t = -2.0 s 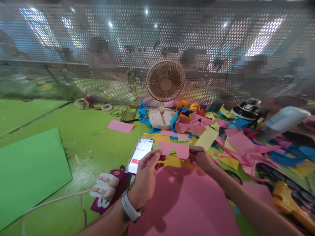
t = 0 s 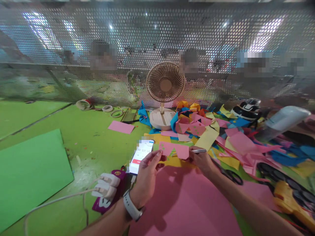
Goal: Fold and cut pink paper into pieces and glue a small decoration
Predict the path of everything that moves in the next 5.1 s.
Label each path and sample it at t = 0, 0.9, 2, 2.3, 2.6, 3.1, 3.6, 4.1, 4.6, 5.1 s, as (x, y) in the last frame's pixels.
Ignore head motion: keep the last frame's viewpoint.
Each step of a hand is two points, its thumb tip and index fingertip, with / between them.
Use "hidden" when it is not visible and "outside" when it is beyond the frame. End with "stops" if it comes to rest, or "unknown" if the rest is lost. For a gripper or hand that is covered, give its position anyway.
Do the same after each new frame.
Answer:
small pink paper card with green decorations: (174, 150) (175, 151) (179, 155) (182, 158) (184, 160) (184, 161) (184, 161) (184, 161) (184, 162) (183, 164)
metal tweezers: (198, 151) (199, 149) (201, 154) (203, 154) (204, 154) (203, 155) (203, 155) (203, 155) (204, 155) (200, 161)
left hand: (162, 154)/(162, 153) (162, 154)/(162, 154) (168, 158)/(170, 158) (172, 160)/(173, 162) (174, 161)/(174, 164) (174, 163)/(174, 166) (174, 164)/(175, 166) stops
right hand: (184, 150)/(187, 155) (188, 147)/(192, 146) (196, 149)/(201, 147) (196, 150)/(199, 147) (197, 150)/(199, 148) (196, 150)/(199, 149) (196, 151)/(199, 149) (196, 150)/(199, 150) (198, 150)/(199, 148) (185, 163)/(183, 156)

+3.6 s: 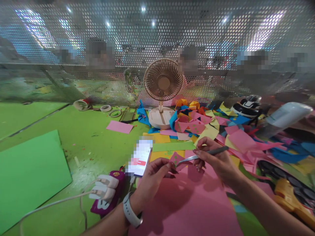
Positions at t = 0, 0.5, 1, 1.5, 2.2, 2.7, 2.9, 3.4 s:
small pink paper card with green decorations: (183, 161) (183, 162) (183, 162) (182, 164) (178, 167) (182, 169) (182, 176) (172, 168)
metal tweezers: (202, 155) (203, 155) (204, 155) (200, 162) (194, 161) (199, 158) (200, 159) (201, 172)
left hand: (173, 165)/(174, 167) (175, 166)/(173, 166) (174, 166)/(173, 165) (175, 167)/(173, 166) (177, 171)/(171, 175) (177, 169)/(173, 172) (178, 170)/(174, 174) (165, 160)/(165, 159)
right hand: (195, 151)/(198, 149) (195, 150)/(198, 150) (197, 150)/(198, 148) (184, 163)/(182, 157) (183, 167)/(180, 157) (185, 160)/(182, 151) (186, 162)/(182, 152) (187, 182)/(186, 165)

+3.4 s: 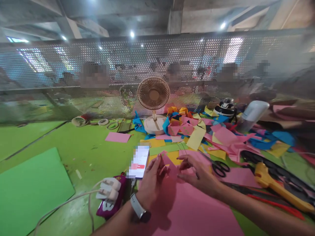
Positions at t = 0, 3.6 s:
metal tweezers: (190, 161) (199, 180)
left hand: (161, 158)/(161, 158) (175, 165)/(174, 172)

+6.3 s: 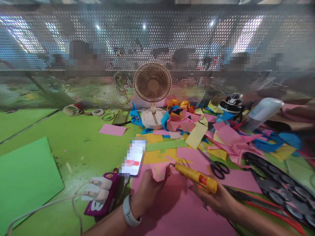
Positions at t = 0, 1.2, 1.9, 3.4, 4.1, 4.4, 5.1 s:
small pink paper card with green decorations: (160, 170) (156, 156) (148, 152) stops
metal tweezers: (194, 184) (194, 184) (198, 157) (180, 154) (181, 154) (181, 160) (183, 157)
yellow hot glue gun: (198, 179) (277, 186) (268, 187) stops
left hand: (172, 173)/(172, 171) (167, 162)/(166, 161) (157, 156)/(156, 155) (159, 156)/(156, 154) (156, 155)/(153, 156) stops
right hand: (189, 188)/(191, 190) (260, 184)/(257, 183) (202, 158)/(199, 157) (178, 157)/(173, 154) (179, 157)/(174, 153) (179, 163)/(174, 157) (182, 161)/(176, 157)

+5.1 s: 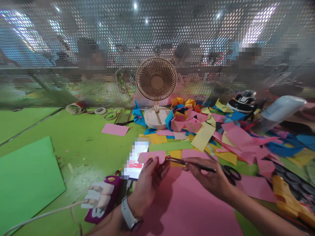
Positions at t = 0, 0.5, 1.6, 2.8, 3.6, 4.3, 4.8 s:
small pink paper card with green decorations: (152, 157) (152, 157) (155, 158) (162, 165) stops
metal tweezers: (192, 165) (193, 155) (194, 155) (197, 156) stops
left hand: (160, 159)/(158, 160) (160, 158)/(160, 161) (163, 160)/(160, 161) (171, 166)/(174, 163) (172, 168)/(174, 174) stops
right hand: (189, 167)/(183, 162) (193, 154)/(188, 154) (192, 152)/(189, 151) (197, 152)/(193, 151) stops

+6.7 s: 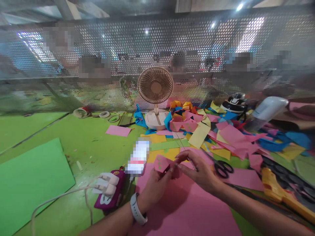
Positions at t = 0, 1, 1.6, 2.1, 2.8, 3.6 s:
small pink paper card with green decorations: (166, 166) (166, 166) (164, 165) (163, 165) (172, 167) (187, 190)
metal tweezers: (188, 155) (188, 157) (188, 157) (189, 156) (190, 147) (179, 164)
left hand: (175, 167)/(177, 173) (175, 168)/(179, 176) (175, 166)/(176, 176) (174, 166)/(174, 170) (178, 175)/(176, 174) (188, 202)/(186, 198)
right hand: (180, 165)/(178, 159) (179, 166)/(178, 159) (182, 165)/(178, 158) (181, 164)/(178, 159) (186, 153)/(180, 150) (184, 162)/(174, 163)

